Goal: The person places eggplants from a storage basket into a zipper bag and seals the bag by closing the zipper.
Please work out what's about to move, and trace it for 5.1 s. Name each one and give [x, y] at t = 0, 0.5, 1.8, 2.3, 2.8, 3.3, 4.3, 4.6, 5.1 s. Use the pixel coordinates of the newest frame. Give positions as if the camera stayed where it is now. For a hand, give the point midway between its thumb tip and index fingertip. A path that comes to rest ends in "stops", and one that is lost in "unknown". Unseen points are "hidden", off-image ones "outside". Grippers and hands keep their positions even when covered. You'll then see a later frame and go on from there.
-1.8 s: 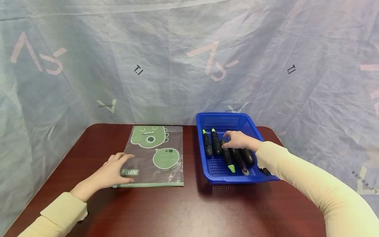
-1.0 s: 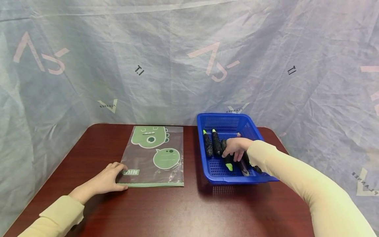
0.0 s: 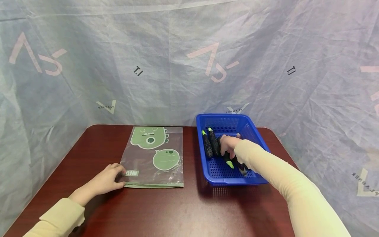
dark bumpy cucumber with bright green stem: [226, 153] [226, 153] [231, 145] [228, 138] [223, 131] [219, 129] [204, 145] [199, 150] [191, 161]
left hand: [125, 180] [124, 182] [121, 172] [121, 167] [123, 166] [125, 164] [126, 165] stops
right hand: [225, 144] [224, 146] [228, 144] [226, 136] [222, 130] [218, 129] [206, 147] [201, 153] [194, 164]

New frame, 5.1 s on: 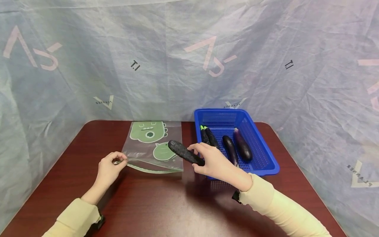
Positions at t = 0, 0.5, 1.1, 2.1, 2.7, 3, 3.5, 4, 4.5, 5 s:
dark bumpy cucumber with bright green stem: [188, 155] [180, 165] [172, 176] [167, 176] [169, 176] [169, 174] stops
right hand: [191, 158] [183, 167] [176, 178] [170, 178] [173, 178] [173, 177] [172, 178] [173, 185] [178, 187] [176, 183]

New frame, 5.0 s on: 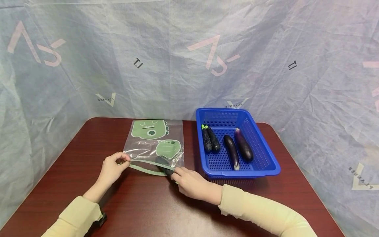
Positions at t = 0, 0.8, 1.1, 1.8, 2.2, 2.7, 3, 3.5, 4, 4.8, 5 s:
dark bumpy cucumber with bright green stem: [168, 171] [165, 166] [163, 163] [162, 163] [162, 163] [161, 162] [160, 161] [158, 158] stops
right hand: [177, 181] [172, 176] [171, 174] [172, 179] [174, 180] [171, 178] [169, 176] [169, 173] [167, 169] [165, 171] [166, 174]

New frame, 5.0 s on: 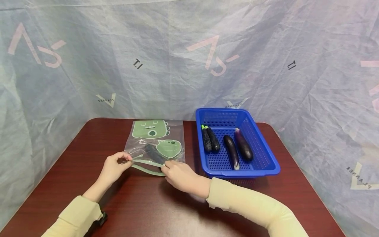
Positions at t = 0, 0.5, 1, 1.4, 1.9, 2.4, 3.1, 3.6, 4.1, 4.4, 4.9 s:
right hand: [167, 175] [172, 172] [183, 162] [194, 155] [208, 149] [221, 148] [228, 145] [229, 143] [227, 138] [228, 139] [230, 141]

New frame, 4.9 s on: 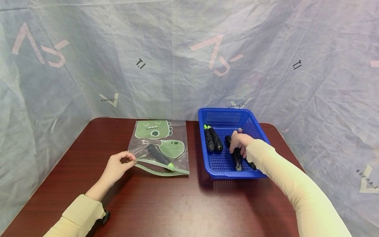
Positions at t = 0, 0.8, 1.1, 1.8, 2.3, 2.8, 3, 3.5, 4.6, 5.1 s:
slender glossy purple eggplant: [235, 152] [234, 152] [233, 152] [234, 149] [233, 147] [232, 143] [230, 141] [226, 137] [218, 134] [208, 139]
right hand: [234, 141] [232, 142] [232, 142] [230, 143] [228, 138] [225, 134] [224, 132] [219, 126] [209, 123] [202, 127]

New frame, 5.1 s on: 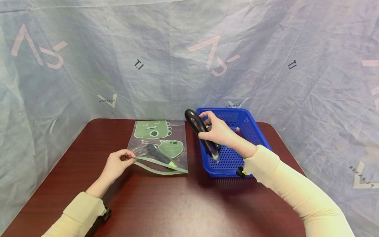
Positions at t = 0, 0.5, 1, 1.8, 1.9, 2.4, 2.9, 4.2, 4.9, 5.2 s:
slender glossy purple eggplant: [203, 134] [195, 142] [188, 150] [181, 158] [180, 158] [177, 164] [174, 168] [177, 175] stops
right hand: [200, 126] [192, 135] [185, 143] [177, 154] [176, 155] [173, 162] [171, 165] [169, 172] [166, 173] [170, 174]

